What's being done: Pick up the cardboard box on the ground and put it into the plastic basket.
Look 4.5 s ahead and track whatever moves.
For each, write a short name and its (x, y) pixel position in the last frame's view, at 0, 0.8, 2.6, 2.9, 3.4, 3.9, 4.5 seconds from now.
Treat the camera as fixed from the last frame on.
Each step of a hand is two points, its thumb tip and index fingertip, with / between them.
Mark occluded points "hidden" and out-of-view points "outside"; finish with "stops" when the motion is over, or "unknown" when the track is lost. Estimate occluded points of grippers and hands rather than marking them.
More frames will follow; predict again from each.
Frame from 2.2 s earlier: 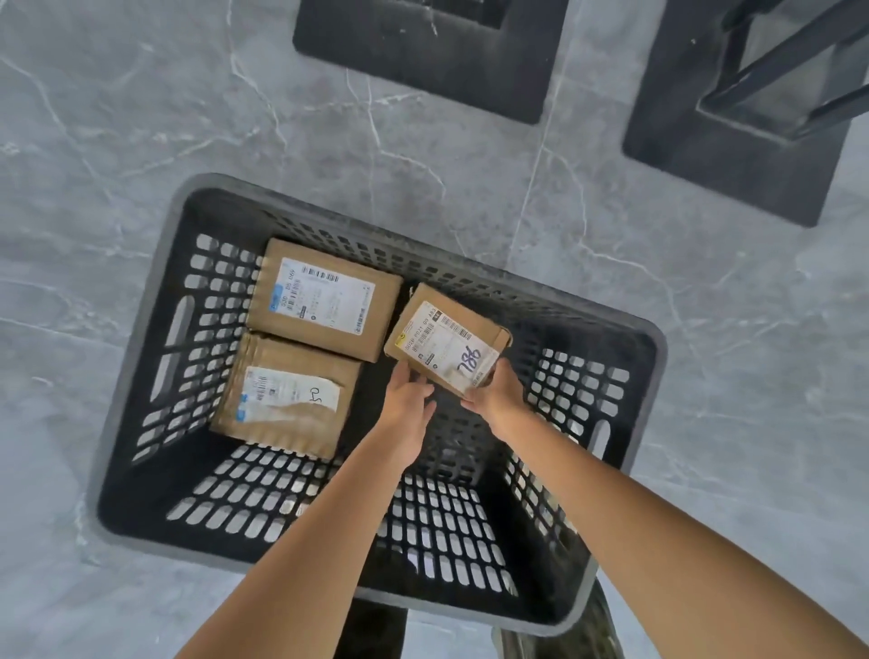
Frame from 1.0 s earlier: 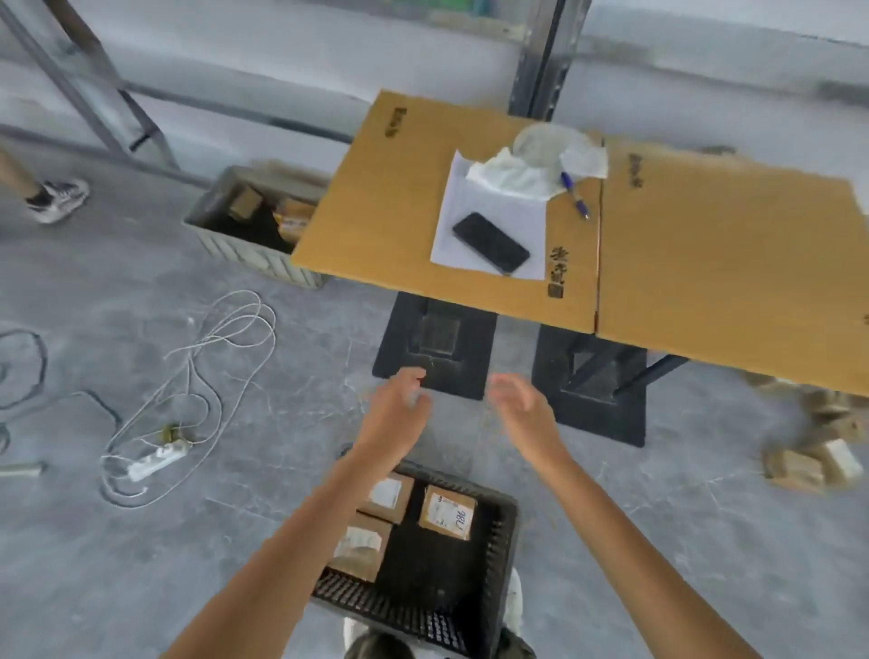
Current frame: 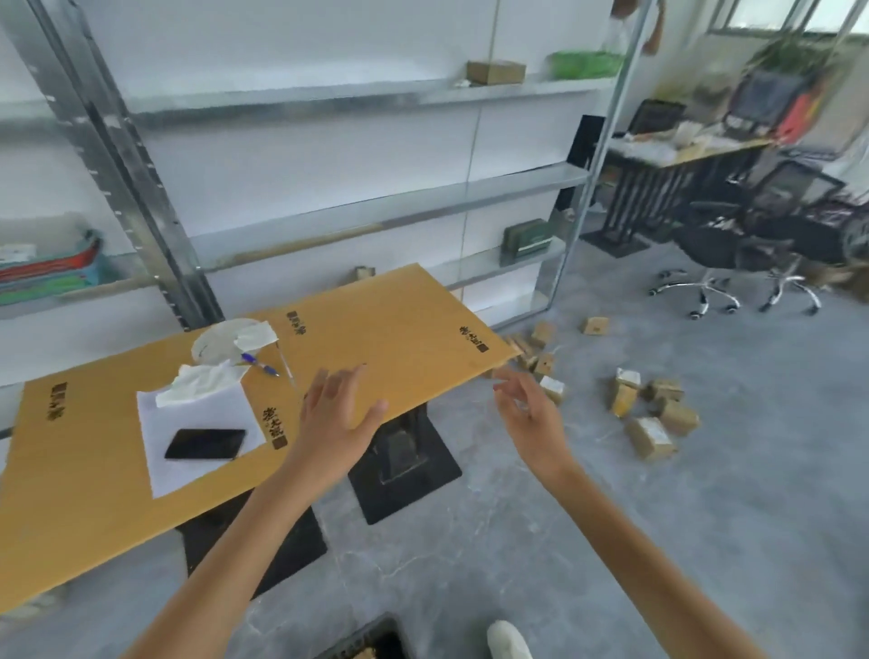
cardboard box marked 100291: (650, 438) (650, 438) (650, 438) (650, 438) (653, 428) (699, 317) (666, 178)
left hand: (383, 396)/(365, 361) (641, 285)/(624, 264) (625, 374)/(630, 372) (645, 398)/(643, 398) (645, 410)/(644, 409) (686, 300)/(676, 299) (665, 177)/(656, 174)
right hand: (497, 388)/(493, 368) (771, 303)/(772, 295) (691, 408)/(684, 409) (671, 440)/(668, 446) (667, 433)/(658, 438) (721, 319)/(714, 330) (694, 175)/(703, 187)

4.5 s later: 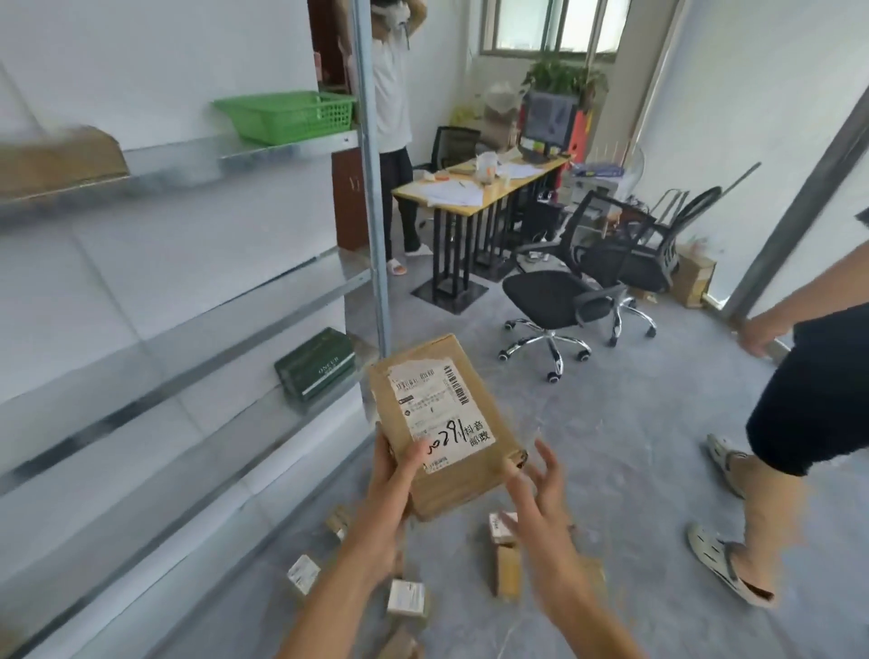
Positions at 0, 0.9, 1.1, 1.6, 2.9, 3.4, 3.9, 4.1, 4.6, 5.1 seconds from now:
cardboard box marked 100291: (443, 424) outside hidden hidden hidden hidden hidden hidden hidden hidden
left hand: (435, 442)/(420, 411) outside unknown
right hand: (501, 453)/(530, 428) outside unknown

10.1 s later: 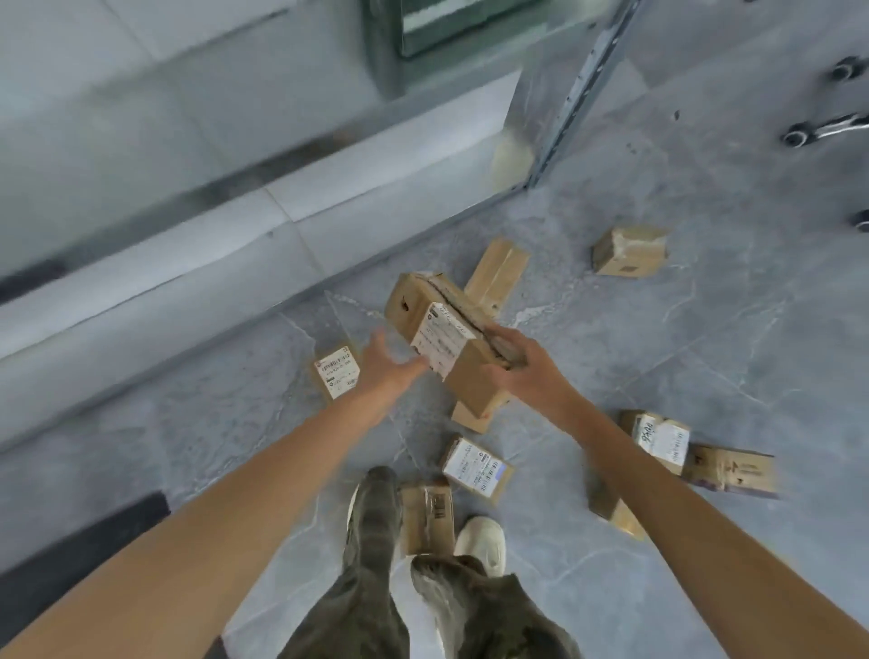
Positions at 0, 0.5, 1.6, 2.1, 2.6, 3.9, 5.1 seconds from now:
long narrow cardboard box: (448, 341) hidden hidden hidden hidden hidden outside

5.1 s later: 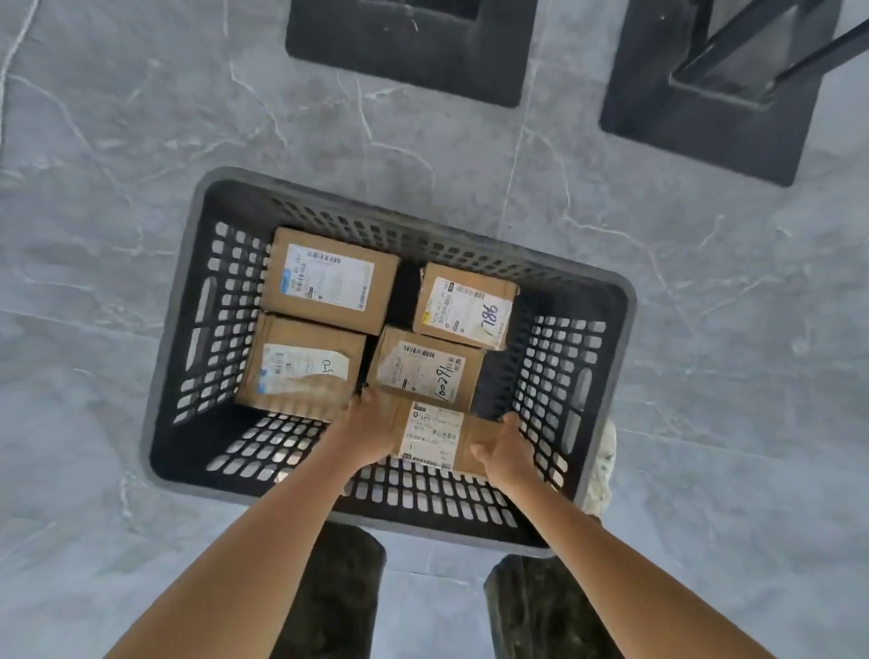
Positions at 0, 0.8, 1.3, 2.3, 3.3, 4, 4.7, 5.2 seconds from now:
left hand: (382, 428)/(376, 375) (355, 437)/(356, 422) unknown
right hand: (477, 445)/(503, 419) (495, 441)/(501, 397) unknown

